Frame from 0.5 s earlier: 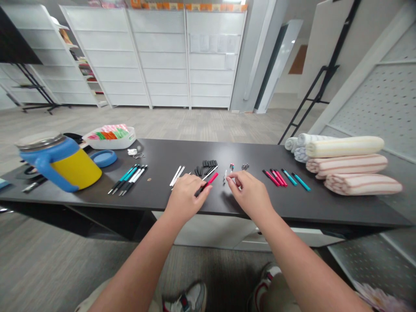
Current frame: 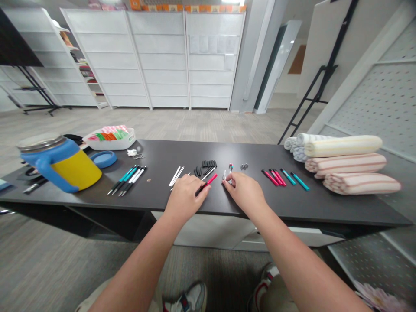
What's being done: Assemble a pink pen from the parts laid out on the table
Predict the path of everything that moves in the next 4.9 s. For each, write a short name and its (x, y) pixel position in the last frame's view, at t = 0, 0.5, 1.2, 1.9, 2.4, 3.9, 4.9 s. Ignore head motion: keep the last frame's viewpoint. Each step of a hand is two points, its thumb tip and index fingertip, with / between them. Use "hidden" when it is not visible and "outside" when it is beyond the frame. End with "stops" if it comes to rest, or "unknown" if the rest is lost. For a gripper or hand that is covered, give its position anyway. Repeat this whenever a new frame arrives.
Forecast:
white ink refill: (210, 173) (210, 176) (211, 180) (209, 177) (218, 176) (224, 175) (229, 184)
small white clicker piece: hidden (230, 186) (230, 185) (229, 183) (239, 176) stops
right hand: (225, 182)/(228, 183) (228, 184)/(227, 184) (227, 183)/(227, 188) (226, 182)/(221, 172) (223, 190)/(211, 177) (223, 190)/(216, 182) (222, 186)/(223, 187)

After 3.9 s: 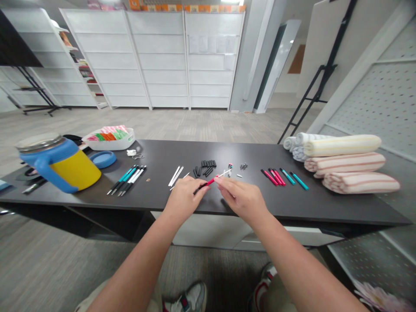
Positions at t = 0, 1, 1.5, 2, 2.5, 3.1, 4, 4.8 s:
pink pen barrel: (207, 185) (212, 186) (211, 184) (172, 164) (172, 167) (175, 168) (176, 170) (178, 170)
white ink refill: (223, 174) (228, 183) (226, 179) (168, 149) (170, 153) (175, 154) (179, 155) (181, 155)
left hand: (208, 188)/(207, 187) (209, 190)/(209, 188) (210, 190)/(212, 187) (176, 171)/(176, 168) (176, 172)/(176, 173) (176, 174)/(177, 175) (179, 175)/(179, 175) (180, 176)/(179, 175)
right hand: (223, 189)/(215, 182) (222, 186)/(222, 187) (221, 190)/(220, 179) (201, 192)/(200, 182) (198, 185)/(197, 178) (192, 191)/(194, 181) (193, 189)/(196, 186) (196, 190)/(197, 190)

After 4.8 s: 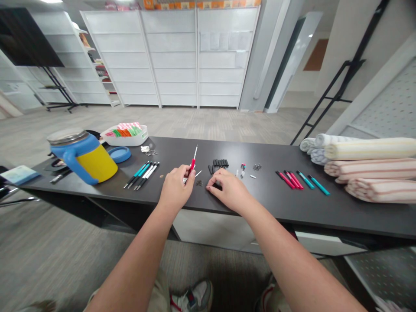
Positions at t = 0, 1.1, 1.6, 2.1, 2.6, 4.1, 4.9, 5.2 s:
pink pen barrel: (192, 167) (198, 172) (206, 176) (206, 176) (207, 177) (204, 175) (212, 182) (212, 183)
white ink refill: (196, 153) (208, 160) (220, 175) (220, 175) (220, 177) (216, 175) hidden hidden
black pen front tube: (217, 185) (216, 184) (216, 184) (216, 184) (216, 184) (238, 179) (227, 183) (224, 183)
left hand: (194, 173)/(193, 172) (197, 176)/(196, 174) (201, 180)/(203, 176) (201, 181)/(203, 176) (202, 181)/(204, 177) (200, 179)/(202, 176) (206, 185)/(208, 180) (206, 185)/(208, 181)
right hand: (209, 188)/(210, 188) (231, 183)/(229, 185) (233, 175)/(232, 172) (234, 177)/(231, 172) (232, 179)/(228, 175) (241, 182)/(238, 179) (230, 187)/(226, 184) (226, 186)/(223, 184)

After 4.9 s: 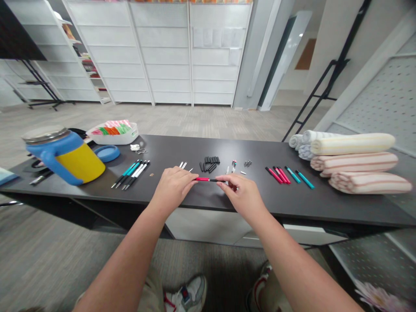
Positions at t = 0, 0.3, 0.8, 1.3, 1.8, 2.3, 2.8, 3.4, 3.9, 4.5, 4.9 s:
pink pen barrel: (202, 179) (202, 180) (202, 181) (202, 180) (202, 181) (202, 183) (199, 181) (199, 180) (184, 171) (182, 171) (195, 176)
black pen front tube: (216, 180) (213, 180) (215, 182) (213, 183) (213, 184) hidden hidden hidden (187, 163) (187, 163) (202, 172)
black rubber grip sleeve: hidden hidden hidden hidden hidden hidden hidden hidden hidden (220, 148) (221, 180)
left hand: (196, 183)/(198, 178) (195, 183)/(198, 179) (195, 182)/(198, 179) (195, 182)/(198, 179) (194, 182)/(197, 179) (199, 185)/(201, 183) (195, 183)/(198, 182) (195, 182)/(199, 179) (188, 173)/(188, 169) (187, 172)/(188, 169) (195, 180)/(198, 174)
right hand: (219, 183)/(216, 181) (216, 183)/(213, 181) (214, 186)/(214, 183) (214, 185)/(213, 186) (213, 185)/(212, 186) (211, 187)/(210, 189) (207, 185)/(206, 188) (203, 184)/(202, 186) (222, 162)/(219, 154) (220, 155)/(220, 147) (219, 188)/(225, 177)

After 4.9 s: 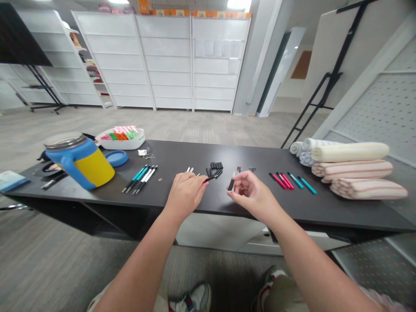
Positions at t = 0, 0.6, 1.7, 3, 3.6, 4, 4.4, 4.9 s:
pink pen barrel: (205, 181) (210, 185) hidden (210, 190) (208, 192) stops
black pen front tube: (212, 177) (218, 183) (220, 190) hidden hidden hidden hidden hidden
black rubber grip sleeve: (231, 185) (230, 188) (227, 191) (227, 189) (224, 193) stops
left hand: (205, 185)/(207, 179) (209, 189)/(213, 182) (213, 193)/(219, 187) (214, 194)/(213, 190) stops
right hand: (229, 193)/(234, 182) (231, 197)/(233, 189) (234, 195)/(229, 191) (234, 191)/(244, 193) (232, 196)/(241, 192) (231, 198)/(240, 192) (229, 196)/(238, 191) (233, 192)/(244, 189)

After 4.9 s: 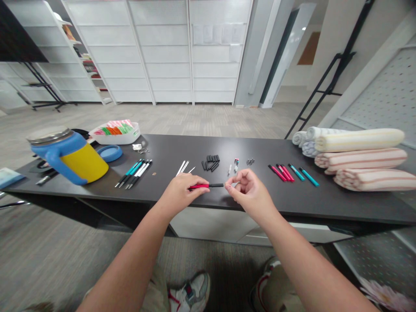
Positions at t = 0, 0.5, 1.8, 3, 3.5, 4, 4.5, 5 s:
pink pen barrel: (201, 186) (201, 186) (200, 185) (200, 186) (200, 187) (200, 186) (201, 187) (193, 172)
black rubber grip sleeve: (217, 185) (217, 186) (217, 185) (214, 187) (213, 187) (212, 187) (213, 187) (201, 164)
left hand: (209, 191)/(208, 187) (208, 190)/(208, 184) (207, 188)/(208, 186) (207, 189)/(209, 188) (207, 189)/(209, 188) (206, 189)/(209, 188) (207, 189)/(208, 188) (194, 172)/(197, 170)
right hand: (226, 186)/(239, 182) (224, 187)/(236, 183) (225, 186)/(233, 175) (218, 188)/(228, 184) (216, 189)/(227, 184) (214, 189)/(226, 183) (213, 190)/(223, 183) (256, 166)/(254, 159)

